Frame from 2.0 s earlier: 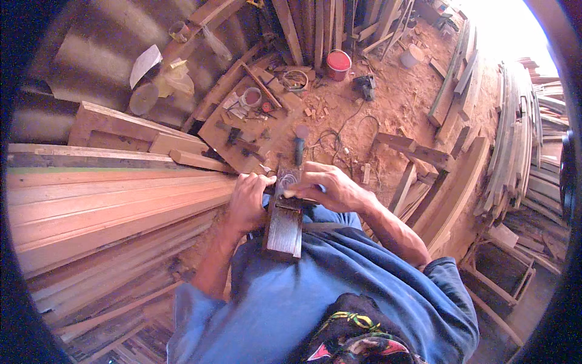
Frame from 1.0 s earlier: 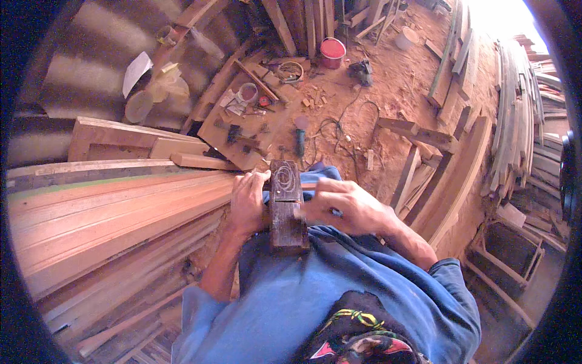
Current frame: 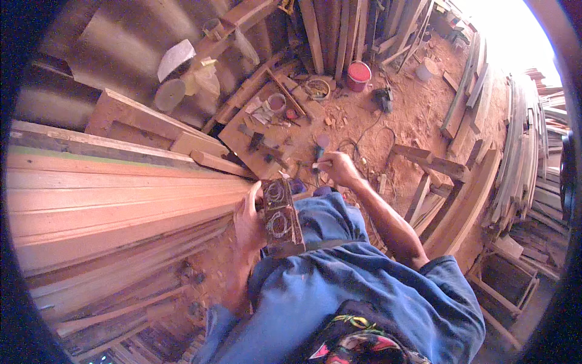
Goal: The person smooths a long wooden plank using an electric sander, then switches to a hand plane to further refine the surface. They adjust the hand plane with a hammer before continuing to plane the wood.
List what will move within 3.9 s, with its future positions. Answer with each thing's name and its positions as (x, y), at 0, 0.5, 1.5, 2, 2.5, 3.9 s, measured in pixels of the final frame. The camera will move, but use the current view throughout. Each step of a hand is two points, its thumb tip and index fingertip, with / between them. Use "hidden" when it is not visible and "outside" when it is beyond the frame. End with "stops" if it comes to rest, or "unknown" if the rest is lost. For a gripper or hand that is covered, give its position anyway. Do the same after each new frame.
wooden hand plane: (281, 217) (250, 219) (343, 342) outside (241, 349) (248, 355)
left hand: (277, 211)/(257, 186) (251, 223)/(243, 199) (326, 344)/(332, 333) (342, 326)/(364, 330) (377, 288)/(381, 290) (352, 303)/(360, 311)
right hand: (316, 169)/(319, 165) (310, 186)/(316, 176) (332, 338)/(344, 341) outside/(311, 362) (238, 354)/(239, 350) (246, 358)/(249, 351)

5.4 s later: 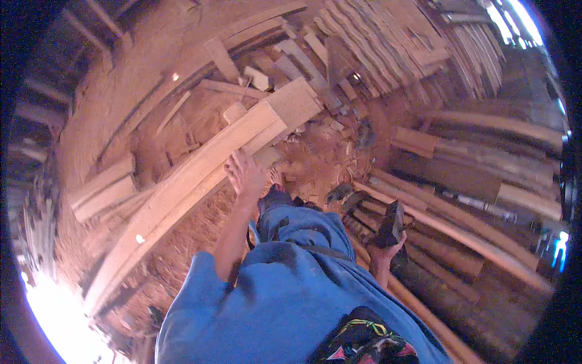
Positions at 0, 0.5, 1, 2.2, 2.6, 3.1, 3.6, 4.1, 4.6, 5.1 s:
wooden hand plane: (391, 227) (383, 123) (317, 65) (272, 133) (291, 118) (250, 148) (273, 131) (266, 137) (234, 161) (193, 195)
clump of curled wood shavings: hidden hidden hidden hidden hidden hidden hidden hidden (230, 163) (191, 197)
left hand: (260, 166)/(241, 149) (289, 140)/(272, 125) (295, 133)/(273, 128) (292, 109)/(272, 151) (302, 98)/(284, 143) (265, 145)/(246, 171) (279, 130)/(261, 160) (270, 134)/(253, 167) (252, 155)/(233, 179) (216, 188)/(202, 208)
right hand: (405, 229)/(394, 219) (395, 116)/(378, 120) (327, 52)/(320, 59) (274, 123)/(256, 128) (295, 114)/(271, 115) (255, 140)/(236, 142) (272, 129)/(252, 130) (263, 135)/(242, 138) (247, 153)/(225, 153) (209, 182)/(193, 182)

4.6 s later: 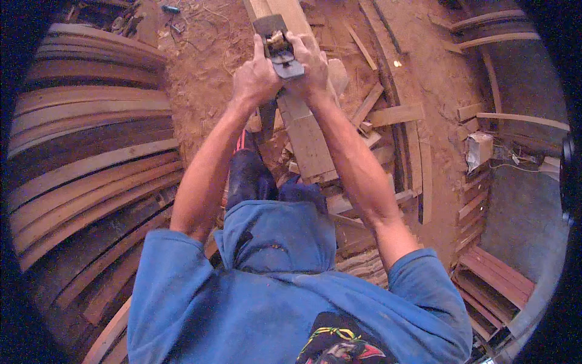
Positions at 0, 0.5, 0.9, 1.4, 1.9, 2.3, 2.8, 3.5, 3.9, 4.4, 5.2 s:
wooden hand plane: (277, 45) outside (299, 104) (267, 15) (274, 30) (271, 34) outside (196, 89) (147, 49) (117, 42) (127, 77)
clump of curled wood shavings: (276, 40) outside (301, 79) (273, 0) (283, 14) (279, 18) outside (193, 63) (149, 27) (114, 24) hidden
left hand: (277, 71)/(257, 41) (256, 25)/(242, 6) (291, 115)/(266, 81) (262, 32)/(244, 9) (268, 50)/(248, 20) (287, 60)/(246, 28) (249, 5)/outside (209, 93)/(222, 101) (150, 53)/(158, 54) (125, 43)/(131, 48) (133, 65)/(136, 75)
right hand: (281, 64)/(293, 38) (267, 19)/(275, 5) (304, 100)/(306, 76) (274, 22)/(278, 2) (273, 40)/(288, 20) (271, 42)/(286, 28) outside (210, 84)/(188, 75) (139, 47)/(142, 43) (111, 33)/(115, 27) (183, 34)/(191, 30)

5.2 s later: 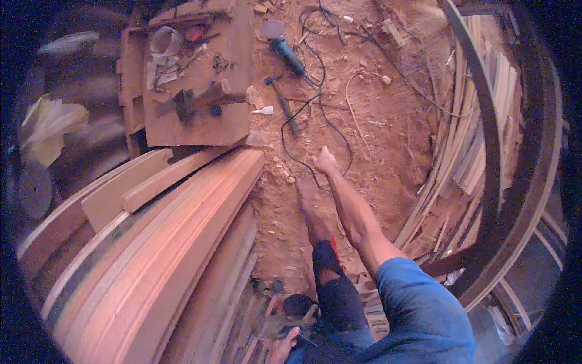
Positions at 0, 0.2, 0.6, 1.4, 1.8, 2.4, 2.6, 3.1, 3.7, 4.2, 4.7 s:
wooden hand plane: (284, 328) (278, 329) (276, 329) (273, 339) outside outside outside outside outside outside outside
hammer with dark handle: (282, 102) (282, 102) (278, 101) (393, 257) outside outside outside outside outside outside outside
left hand: (298, 329)/(296, 328) (300, 325)/(300, 326) (297, 325)/(298, 326) (273, 336)/(258, 327) outside outside outside outside outside outside outside
right hand: (311, 157)/(322, 151) (296, 140)/(309, 134) (280, 132)/(285, 131) (364, 277)/(369, 275) outside outside outside outside outside outside outside

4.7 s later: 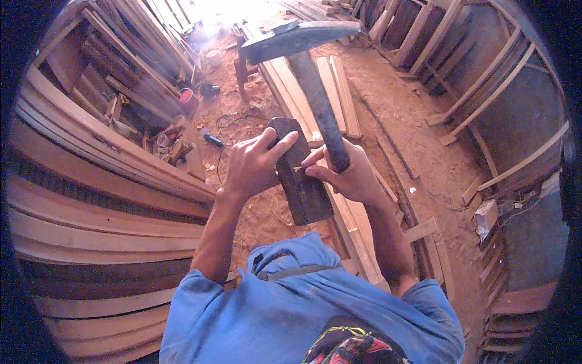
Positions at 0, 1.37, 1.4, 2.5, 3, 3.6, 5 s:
wooden hand plane: (300, 171) (299, 172) (300, 169) (248, 160) (246, 161) (271, 167) (240, 154)
hammer with dark handle: (316, 96) (388, 172) (388, 170) (360, 192) (326, 180) (363, 181) (333, 183)
left hand: (289, 168)/(295, 132) (282, 167)/(282, 140) (282, 167)/(282, 139) (234, 161)/(262, 154) (232, 163)/(256, 159) (259, 156)/(253, 128) (227, 154)/(251, 149)
right hand: (307, 171)/(315, 160) (362, 204)/(358, 187) (362, 203)/(359, 186) (334, 210)/(333, 194) (326, 204)/(324, 195) (328, 204)/(340, 194) (323, 211)/(324, 197)

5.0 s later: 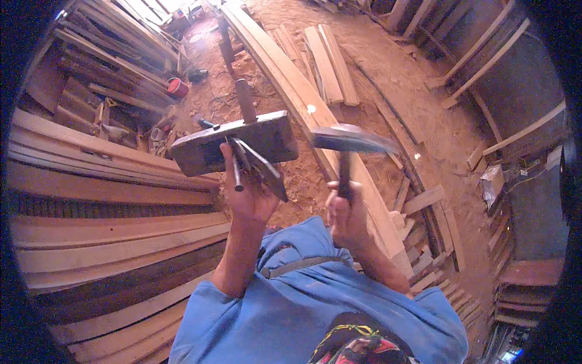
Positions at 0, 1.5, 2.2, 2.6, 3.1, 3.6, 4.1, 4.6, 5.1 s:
wooden hand plane: (235, 146) (294, 155) (234, 145) (243, 161) (225, 221) (207, 263) (212, 263) (261, 267) (356, 280)
hammer with dark handle: (346, 167) (386, 171) (345, 183) (374, 192) (324, 220) (296, 234) (231, 186) stops
left hand: (220, 148)/(247, 138) (274, 159)/(263, 123) (244, 133)/(250, 134) (248, 154)/(256, 163) (221, 214)/(237, 222) (207, 259)/(222, 263) (218, 263)/(229, 271) (263, 271)/(265, 269) (322, 263)/(320, 256)
right hand: (337, 200)/(336, 181) (360, 201)/(352, 191) (328, 206)/(329, 197) (368, 205)/(373, 202) (338, 242)/(342, 232) (292, 243)/(295, 239) (256, 240)/(249, 222) (266, 273)/(267, 253) (355, 292)/(361, 274)

